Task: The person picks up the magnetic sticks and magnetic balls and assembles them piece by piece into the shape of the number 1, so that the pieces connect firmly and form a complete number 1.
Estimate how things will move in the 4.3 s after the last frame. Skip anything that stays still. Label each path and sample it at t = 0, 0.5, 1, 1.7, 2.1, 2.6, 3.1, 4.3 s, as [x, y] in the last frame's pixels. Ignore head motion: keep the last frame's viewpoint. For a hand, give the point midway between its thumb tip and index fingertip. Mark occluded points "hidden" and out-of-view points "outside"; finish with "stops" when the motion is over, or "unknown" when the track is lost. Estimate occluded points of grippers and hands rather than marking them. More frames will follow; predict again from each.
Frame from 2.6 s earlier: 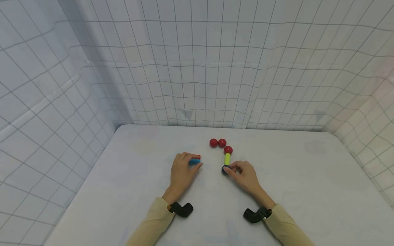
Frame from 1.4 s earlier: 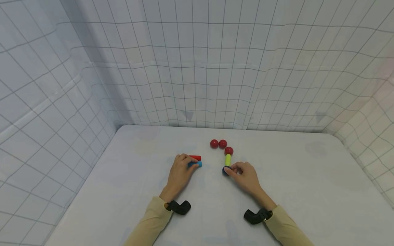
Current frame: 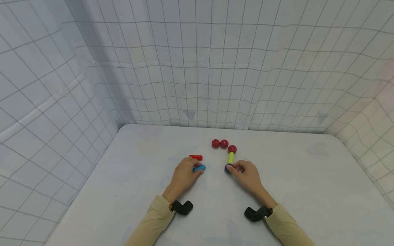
light blue magnetic stick: [199, 169] [200, 170] [207, 172] [219, 174] [224, 176] [226, 176] stops
left hand: [196, 169] [197, 171] [203, 173] [215, 174] [218, 174] [221, 175] [222, 175] [224, 174]

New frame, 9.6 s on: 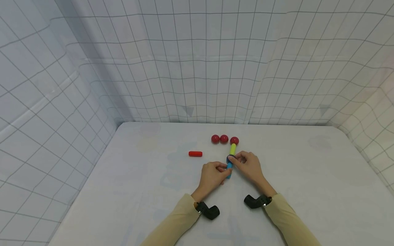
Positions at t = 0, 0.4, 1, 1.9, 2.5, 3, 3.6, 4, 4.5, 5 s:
left hand: [224, 168] [224, 168] [224, 168] [220, 164] [218, 163] [219, 163] [216, 156] [212, 147] [212, 139] [213, 136]

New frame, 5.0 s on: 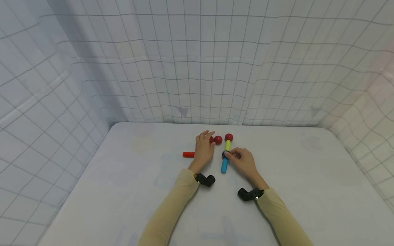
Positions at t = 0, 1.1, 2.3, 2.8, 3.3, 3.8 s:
red magnetic ball: [211, 140] [210, 142] [211, 151] [210, 156] [211, 161] [213, 166]
left hand: [207, 137] [205, 140] [206, 150] [205, 155] [206, 161] [208, 166]

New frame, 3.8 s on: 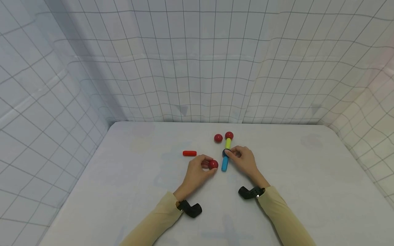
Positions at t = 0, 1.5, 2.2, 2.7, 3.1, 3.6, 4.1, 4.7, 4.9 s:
red magnetic ball: [213, 165] [216, 170] [219, 173] stops
left hand: [208, 165] [211, 171] [214, 174] stops

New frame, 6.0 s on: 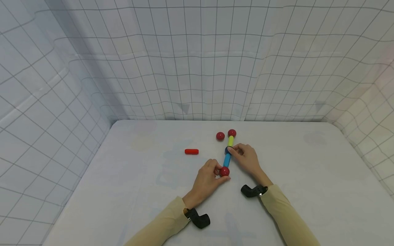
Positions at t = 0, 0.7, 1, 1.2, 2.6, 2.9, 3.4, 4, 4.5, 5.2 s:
left hand: [219, 174] [220, 174] [221, 174] [221, 174] [222, 171] [221, 170] [221, 169] [222, 168] stops

